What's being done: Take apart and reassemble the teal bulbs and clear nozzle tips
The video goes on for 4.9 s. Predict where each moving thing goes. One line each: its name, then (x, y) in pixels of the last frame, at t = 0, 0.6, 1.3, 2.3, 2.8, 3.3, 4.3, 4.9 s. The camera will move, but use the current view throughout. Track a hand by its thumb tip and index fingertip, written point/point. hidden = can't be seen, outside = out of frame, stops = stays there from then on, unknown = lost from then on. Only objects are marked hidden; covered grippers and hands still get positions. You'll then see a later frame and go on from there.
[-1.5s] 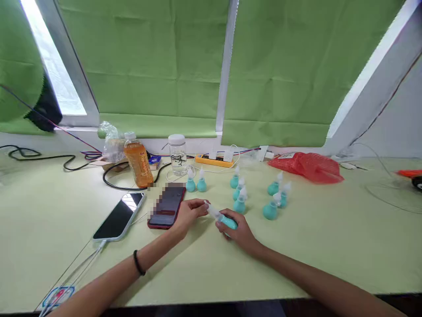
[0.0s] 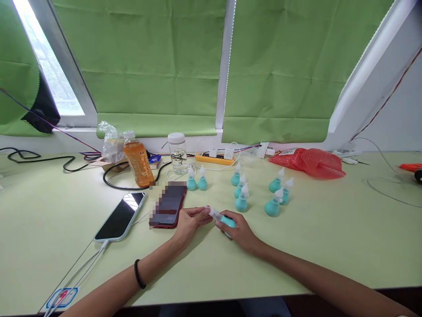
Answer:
teal bulb with clear nozzle: (226, 221) (221, 187) hidden (222, 186) stops
teal bulb: (238, 193) (238, 193) (238, 193) (206, 239) hidden hidden hidden hidden
teal bulb: (241, 204) (241, 204) (241, 204) (195, 239) hidden hidden hidden hidden
clear nozzle tip: (243, 179) (243, 179) (243, 179) (224, 216) (218, 225) (225, 218) (224, 213) (224, 213)
clear nozzle tip: (245, 189) (245, 189) (245, 189) (215, 214) (212, 224) (214, 226) (219, 232) (217, 231)
clear plastic nozzle collar: (243, 195) (243, 195) hidden (209, 220) (206, 227) hidden hidden hidden
left hand: (209, 210)/(213, 209) (224, 172)/(222, 165) (242, 192)/(237, 171) (218, 230)/(217, 227) (214, 230)/(207, 228) unknown
right hand: (217, 223)/(218, 225) (222, 219)/(225, 203) (220, 229)/(221, 236) (233, 211)/(228, 209) (221, 229)/(225, 231) (226, 210)/(235, 225) (223, 240)/(220, 231) (223, 229)/(229, 243)

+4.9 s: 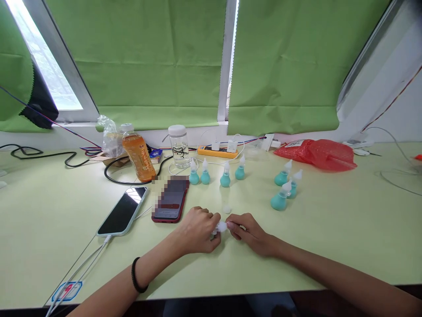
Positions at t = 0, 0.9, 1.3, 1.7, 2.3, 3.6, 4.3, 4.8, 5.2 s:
teal bulb: hidden (214, 212) (217, 236) (219, 239) (220, 239) (224, 240) (228, 246) (230, 245) (217, 210)
teal bulb: hidden hidden (201, 236) (204, 238) (204, 237) (206, 246) (217, 239) (217, 237) (205, 213)
clear nozzle tip: (222, 226) (227, 208) stops
clear plastic nozzle collar: hidden hidden (225, 214) (226, 215) (224, 214) (237, 220) (240, 229) (236, 231) (250, 191)
clear plastic nozzle collar: hidden (206, 212) (204, 211) (207, 213) (209, 212) (215, 221) (223, 231) (222, 230) (207, 206)
left hand: (217, 233)/(213, 229) (214, 217)/(217, 209) (223, 224)/(226, 214) (225, 223)/(230, 220) (224, 221)/(230, 218) (233, 240)/(231, 236) (236, 247)/(227, 245) (237, 247)/(234, 246) (221, 211)/(218, 214)
right hand: (228, 224)/(235, 238) (235, 206)/(245, 212) (232, 221)/(233, 218) (233, 223)/(230, 221) (241, 202)/(240, 201) (232, 226)/(235, 221) (231, 229)/(247, 238) (235, 214)/(248, 230) (243, 190)/(255, 198)

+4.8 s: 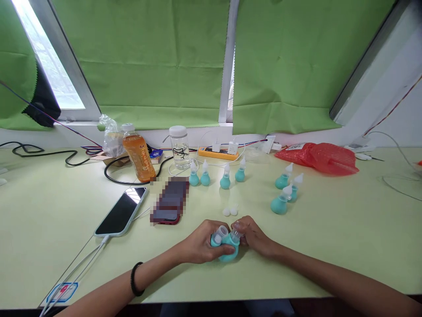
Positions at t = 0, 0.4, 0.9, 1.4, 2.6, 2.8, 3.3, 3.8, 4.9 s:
teal bulb: (229, 249) (216, 212) (208, 206) (206, 209) stops
teal bulb: (216, 241) (203, 216) (199, 209) (196, 217) (235, 233) (236, 235) (236, 232) (235, 232) (241, 222)
clear plastic nozzle collar: (235, 235) (250, 194) (244, 196) hidden (242, 198) stops
clear plastic nozzle collar: (221, 233) (206, 209) (201, 202) (196, 211) (227, 215) (228, 217) (228, 215) (226, 214) (224, 216)
left hand: (236, 252)/(233, 251) (221, 214)/(217, 217) (211, 206)/(212, 200) (209, 209)/(211, 203) (223, 220)/(226, 221) (222, 220)/(224, 223) (221, 222)/(220, 225) (224, 220)/(225, 217) (211, 226)/(224, 224)
right hand: (235, 218)/(247, 234) (243, 194)/(255, 202) (240, 199)/(246, 201) (238, 215)/(241, 204) (230, 224)/(231, 227) (230, 226)/(233, 229) (230, 226)/(232, 226) (229, 225)/(232, 226) (230, 227)/(234, 219)

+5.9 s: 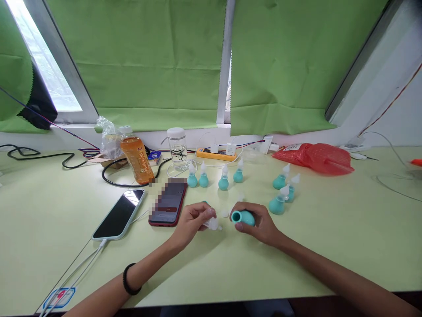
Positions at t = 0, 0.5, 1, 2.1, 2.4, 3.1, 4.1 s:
teal bulb: (204, 210) (204, 210) (204, 210) (205, 209) (205, 198) stops
teal bulb: (244, 218) (225, 192) (217, 199) stops
teal bulb: (192, 180) (192, 180) (192, 180) (192, 180) (192, 180) (194, 181) (245, 226)
clear nozzle tip: (191, 166) (191, 166) (191, 166) (191, 166) (191, 166) (195, 167) (225, 210)
clear plastic nozzle collar: (213, 224) (195, 198) (195, 202) (247, 219) (246, 216) (245, 211) hidden
clear plastic nozzle collar: (192, 173) (192, 173) (192, 173) (192, 173) (192, 173) hidden (233, 216)
left hand: (213, 208)/(212, 221) (198, 200)/(201, 192) (196, 206)/(201, 196) (208, 213)/(208, 197) (208, 203)/(208, 190) (196, 169)/(196, 161) (228, 213)/(226, 211)
right hand: (235, 225)/(235, 219) (225, 189)/(222, 186) (218, 198)/(215, 190) (250, 224)/(245, 219) (251, 219)/(246, 216) (246, 212)/(245, 207) (235, 224)/(233, 221)

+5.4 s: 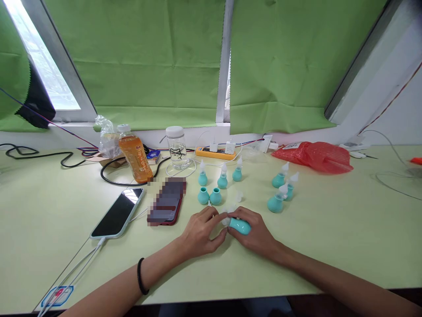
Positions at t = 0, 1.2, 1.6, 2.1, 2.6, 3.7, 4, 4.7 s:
teal bulb: (240, 226) (239, 226) (245, 226) (242, 224) (241, 232) (256, 183) (234, 184) (228, 194)
clear plastic nozzle collar: (226, 221) hidden (229, 213) (225, 219) (224, 231) (216, 218) stops
left hand: (223, 226)/(226, 215) (220, 226)/(222, 227) (219, 218)/(220, 219) (211, 213)/(215, 212) (226, 220)/(220, 242) (215, 223)/(217, 217) stops
right hand: (231, 228)/(227, 219) (230, 228)/(227, 222) (234, 216)/(235, 216) (230, 229)/(231, 219) (229, 240)/(230, 230) (248, 184)/(246, 176) (231, 181)/(230, 176) (232, 188)/(231, 185)

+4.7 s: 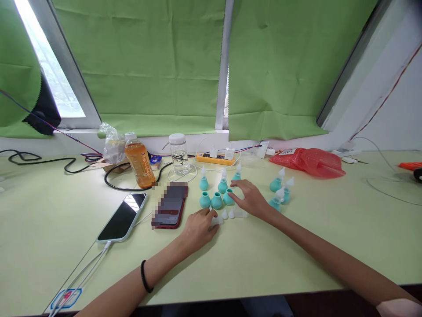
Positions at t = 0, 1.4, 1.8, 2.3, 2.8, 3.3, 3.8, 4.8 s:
teal bulb: (275, 204) (222, 240) (215, 241) (215, 241) (215, 239) stops
clear nozzle tip: (281, 193) (243, 218) (241, 212) (239, 205) stops
left hand: (216, 225)/(216, 218) (237, 242)/(232, 250) (224, 227)/(224, 228) (223, 221)/(226, 231) (222, 218)/(225, 228) (224, 218)/(223, 227) (224, 218)/(224, 229) (220, 216)/(223, 226)
right hand: (232, 192)/(231, 189) (234, 205)/(244, 224) (236, 202)/(244, 206) (231, 229)/(232, 221) (233, 226)/(228, 224) (234, 226)/(229, 224) (232, 226)/(228, 225) (232, 222)/(230, 224)

